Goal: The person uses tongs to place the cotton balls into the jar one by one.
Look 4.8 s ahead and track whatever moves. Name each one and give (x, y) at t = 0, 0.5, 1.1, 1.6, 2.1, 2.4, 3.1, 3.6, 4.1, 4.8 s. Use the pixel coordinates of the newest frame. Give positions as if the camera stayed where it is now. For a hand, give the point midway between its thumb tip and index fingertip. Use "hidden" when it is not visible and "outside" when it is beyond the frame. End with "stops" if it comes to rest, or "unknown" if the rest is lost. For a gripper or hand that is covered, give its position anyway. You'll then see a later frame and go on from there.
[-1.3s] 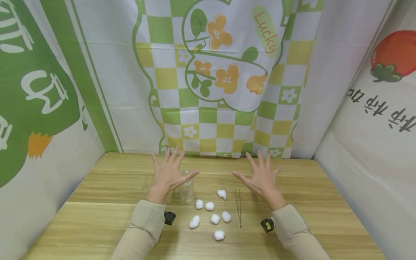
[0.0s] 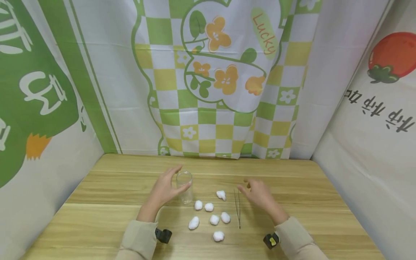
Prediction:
metal tongs: (238, 209) (238, 209) (238, 209) (238, 209) (238, 209) (238, 208) (241, 204) (241, 200) (239, 198) (235, 199)
left hand: (181, 174) (181, 177) (182, 180) (182, 182) (184, 183) stops
right hand: (235, 182) (233, 194) (233, 206) (231, 209) (231, 210) (231, 210) (235, 204) (236, 202) (235, 198) (230, 198)

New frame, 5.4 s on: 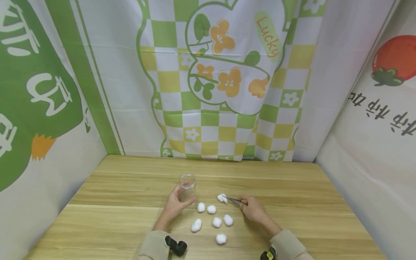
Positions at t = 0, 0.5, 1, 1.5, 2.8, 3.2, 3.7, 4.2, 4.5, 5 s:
metal tongs: (238, 201) (239, 199) (238, 194) (237, 189) (226, 179) (224, 178) (218, 177) (212, 179) (210, 179) (206, 182)
white cotton ball: (222, 198) (223, 196) (223, 190) (220, 185) (209, 174) (207, 174) (200, 173) (195, 176) (193, 176) (189, 180)
right hand: (232, 201) (234, 199) (234, 193) (232, 188) (222, 179) (220, 179) (214, 177) (209, 179) (207, 179) (203, 182)

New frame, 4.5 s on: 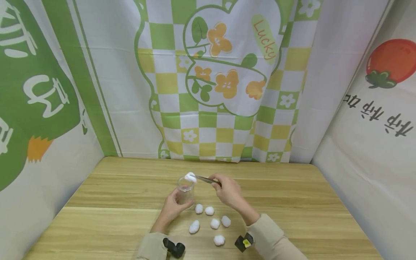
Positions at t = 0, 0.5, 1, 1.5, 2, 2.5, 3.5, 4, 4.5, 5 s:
metal tongs: (207, 181) (204, 183) (204, 184) (208, 183) (213, 186) (215, 190) (215, 198) (215, 202) (214, 205) (213, 206)
white cotton ball: (190, 178) (187, 181) (186, 202) stops
right hand: (205, 181) (201, 183) (201, 184) (206, 184) (210, 186) (212, 190) (213, 198) (213, 201) (212, 204) (211, 205)

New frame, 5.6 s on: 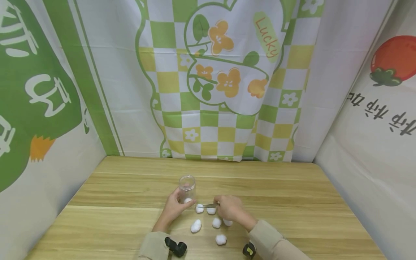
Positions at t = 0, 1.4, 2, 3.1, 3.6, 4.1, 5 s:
metal tongs: (213, 206) (216, 199) (218, 193) (218, 182) (214, 181) (210, 183) (208, 184)
white cotton ball: (200, 208) (202, 200) (205, 193) (204, 180) (199, 179) (194, 181) (193, 197)
right hand: (211, 205) (214, 199) (216, 193) (217, 183) (213, 182) (209, 184) (207, 185)

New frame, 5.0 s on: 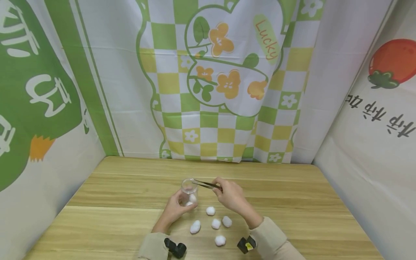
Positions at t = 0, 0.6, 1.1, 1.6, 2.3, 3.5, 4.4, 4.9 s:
metal tongs: (207, 185) (210, 185) (213, 189) (215, 192) (217, 199) (223, 206) (224, 208) (224, 210)
right hand: (207, 186) (209, 186) (212, 189) (214, 193) (215, 200) (220, 205) (223, 209) (222, 210)

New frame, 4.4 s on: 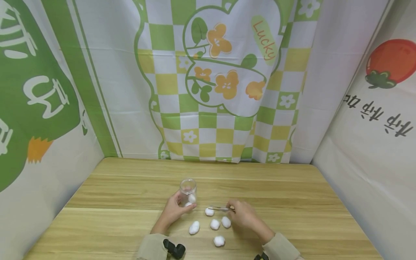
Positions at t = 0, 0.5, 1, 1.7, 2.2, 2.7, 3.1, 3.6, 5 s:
metal tongs: (223, 209) (223, 210) (222, 212) (222, 212) (222, 209) (222, 205) (222, 202) (222, 199) (217, 187)
white cotton ball: (209, 212) (209, 212) (209, 212) (209, 212) (208, 209) (209, 205) (208, 202) (208, 197) (202, 184)
right hand: (222, 209) (221, 210) (220, 211) (221, 211) (220, 209) (221, 205) (221, 203) (221, 200) (216, 189)

